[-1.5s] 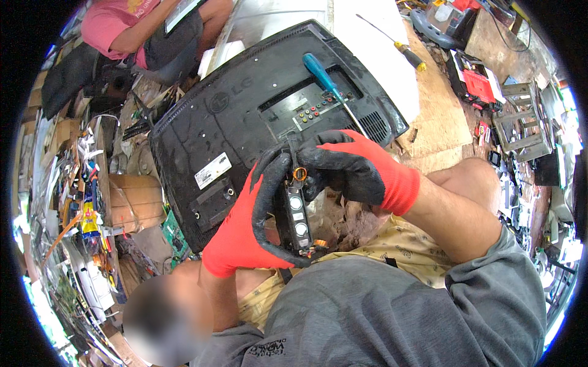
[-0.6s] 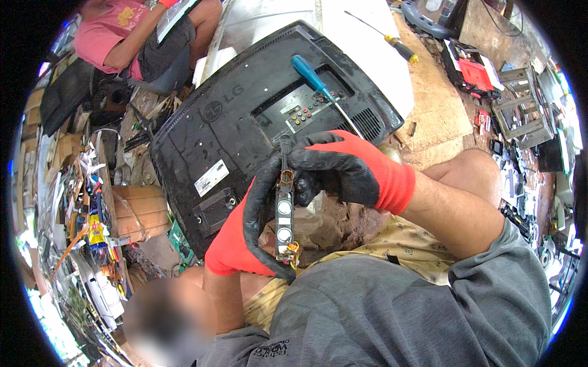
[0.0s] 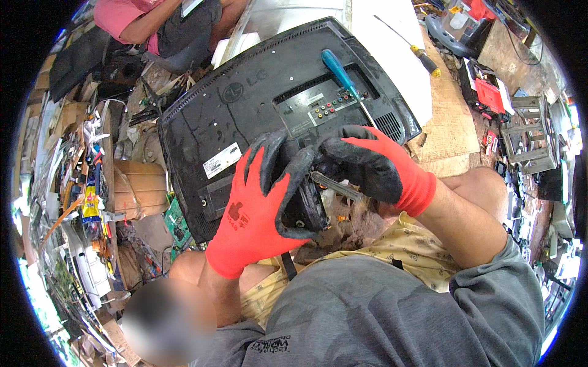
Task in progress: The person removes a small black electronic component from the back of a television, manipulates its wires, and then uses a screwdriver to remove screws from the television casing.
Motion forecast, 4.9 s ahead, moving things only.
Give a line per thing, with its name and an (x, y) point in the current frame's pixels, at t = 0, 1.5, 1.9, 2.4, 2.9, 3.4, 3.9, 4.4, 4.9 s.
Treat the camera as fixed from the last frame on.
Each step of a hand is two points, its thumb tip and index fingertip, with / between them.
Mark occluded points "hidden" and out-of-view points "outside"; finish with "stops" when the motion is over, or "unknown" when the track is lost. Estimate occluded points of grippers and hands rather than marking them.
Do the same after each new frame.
left hand: (303, 235)/(293, 168) (309, 247)/(279, 142) (310, 248)/(278, 144) (308, 249)/(281, 147) (308, 238)/(276, 140) (305, 230)/(286, 140) stops
right hand: (336, 155)/(318, 155) (329, 167)/(313, 156) (326, 165)/(310, 154) (340, 174)/(318, 155) (334, 163)/(316, 154) (329, 176)/(304, 150) (323, 179)/(308, 157) (324, 168)/(308, 158) (321, 192)/(307, 159)

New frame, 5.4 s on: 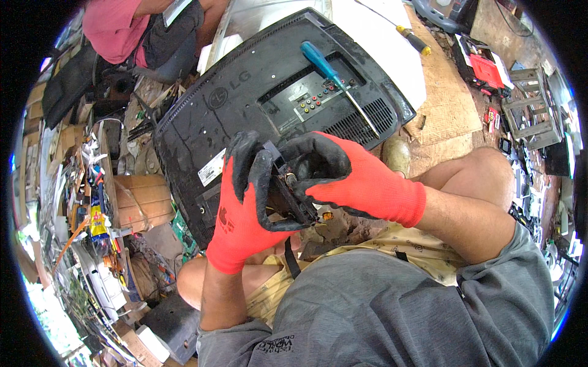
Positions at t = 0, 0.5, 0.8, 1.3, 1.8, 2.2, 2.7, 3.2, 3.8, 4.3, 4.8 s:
black TV speaker module with wires: (288, 186) (284, 185) (284, 185) (263, 181) (187, 173) (159, 187) (139, 186) (148, 176) (210, 183) (227, 188) (242, 195)
black TV speaker module with wires: (210, 200) (210, 200) (210, 200) (210, 200) (210, 200) (252, 203) (252, 221) (260, 207) (299, 190) (300, 189) (303, 185)
left hand: (303, 216)/(271, 149) (300, 211)/(266, 145) (302, 213)/(262, 146) (302, 221)/(230, 139) (229, 180)/(214, 149) (161, 194)/(167, 146) (119, 222)/(130, 147) (141, 207)/(138, 167) (191, 202)/(208, 164) (231, 221)/(216, 159) (282, 252)/(203, 157)
right hand: (311, 197)/(288, 156) (307, 193)/(294, 163) (307, 194)/(290, 162) (315, 164)/(294, 154) (311, 191)/(292, 146) (286, 221)/(257, 166) (269, 229)/(250, 202) (274, 189)/(262, 173) (301, 147)/(271, 149) (291, 171)/(268, 149) (298, 157)/(278, 163)

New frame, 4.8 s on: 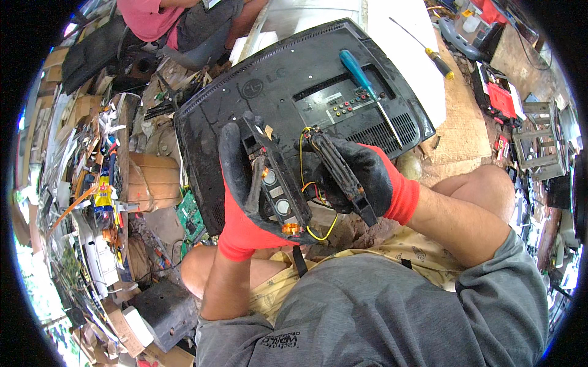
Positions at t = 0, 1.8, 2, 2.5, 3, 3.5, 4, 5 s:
black TV speaker module with wires: (274, 182) (308, 181) (312, 182) (313, 180) (278, 161) (286, 167) (240, 146) (226, 148)
black TV speaker module with wires: (341, 177) (332, 179) (333, 179) (335, 178) (328, 163) (330, 157) (334, 146) (330, 122)
left hand: (305, 242)/(238, 140) (328, 233)/(272, 138) (330, 230)/(275, 137) (329, 228)/(280, 136) (314, 204)/(247, 124) (280, 167)/(279, 134) (293, 165)/(281, 141) (186, 161)/(220, 126)
right hand: (334, 153)/(313, 156) (336, 147)/(309, 149) (336, 146)/(310, 150) (334, 147)/(308, 150) (338, 137)/(317, 134) (343, 129)/(320, 122) (350, 126)/(330, 98) (368, 157)/(346, 141)

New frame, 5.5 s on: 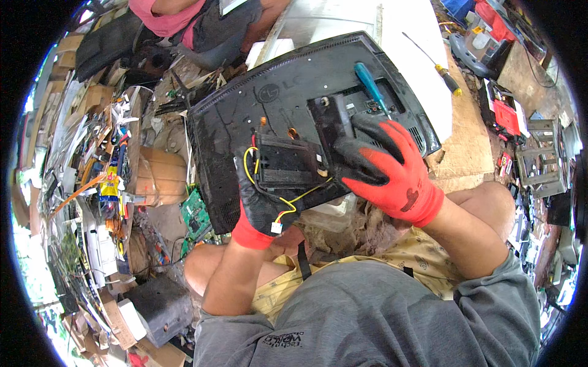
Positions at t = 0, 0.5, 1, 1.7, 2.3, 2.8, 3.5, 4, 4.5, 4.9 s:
black TV speaker module with wires: (289, 163) (282, 172) (296, 152) (308, 183) (312, 186) (320, 184) (321, 182) (321, 185) (319, 186) (320, 190)
black TV speaker module with wires: (334, 133) (308, 171) (310, 179) (326, 190) (333, 186) (340, 183) (339, 179) (339, 179) (336, 181) (339, 184)
left hand: (238, 154)/(289, 139) (263, 161)/(318, 152) (251, 169)/(310, 152) (315, 259)/(317, 173) (333, 241)/(313, 159) (337, 237)/(332, 167) (348, 239)/(322, 157) (347, 244)/(320, 153) (347, 238)/(317, 153) (336, 236)/(315, 159)
right hand: (360, 186)/(346, 179) (344, 233)/(325, 192) (345, 211)/(337, 152) (358, 200)/(335, 178) (356, 189)/(352, 130) (358, 179)/(362, 124) (354, 164)/(339, 132) (358, 168)/(340, 133) (357, 178)/(344, 134) (363, 186)/(340, 132)

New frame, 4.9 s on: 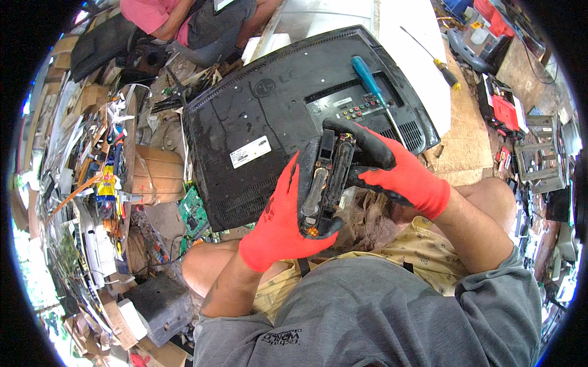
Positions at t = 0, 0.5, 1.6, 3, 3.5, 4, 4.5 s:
black TV speaker module with wires: (317, 185) (307, 183) (314, 160) (309, 199) (316, 198) (323, 185) (322, 131)
black TV speaker module with wires: (337, 179) (329, 183) (323, 181) (319, 170) (324, 170) (329, 150) (335, 159)
left hand: (335, 232)/(312, 153) (321, 244)/(316, 168) (298, 206)/(282, 148) (265, 156)/(289, 156) (287, 172)/(293, 156) (315, 193)/(288, 136) (297, 189)/(287, 147)
right hand: (361, 181)/(337, 126) (355, 182)/(339, 126) (360, 189)/(347, 132) (346, 161)/(336, 163) (346, 160)/(337, 163) (360, 152)/(348, 137) (362, 143)/(347, 127)

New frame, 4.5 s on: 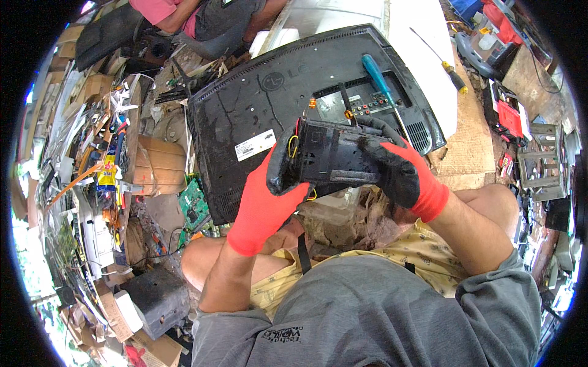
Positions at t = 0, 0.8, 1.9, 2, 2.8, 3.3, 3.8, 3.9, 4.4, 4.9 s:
black TV speaker module with wires: (331, 127) (338, 133) (325, 109) (321, 108) (329, 148) (350, 155) (354, 147) (349, 147) (353, 138) (350, 135)
black TV speaker module with wires: (342, 156) (343, 161) (350, 148) (350, 147) (367, 157) (386, 172) (382, 164) (378, 165) (368, 163) (357, 161)
left hand: (303, 185)/(294, 142) (289, 168)/(285, 149) (287, 173)/(279, 150) (288, 168)/(279, 142) (291, 162)/(298, 149) (292, 172)/(300, 162) (304, 183)/(307, 154) (312, 193)/(305, 151) (314, 188)/(309, 157) (306, 172)/(308, 158)
right hand: (371, 141)/(355, 124) (372, 154)/(362, 127) (382, 139)/(366, 130) (383, 138)/(369, 124) (397, 137)/(371, 117) (415, 147)/(382, 133) (417, 141)/(378, 126) (410, 142)/(378, 120) (408, 151)/(392, 127) (384, 157)/(381, 118)

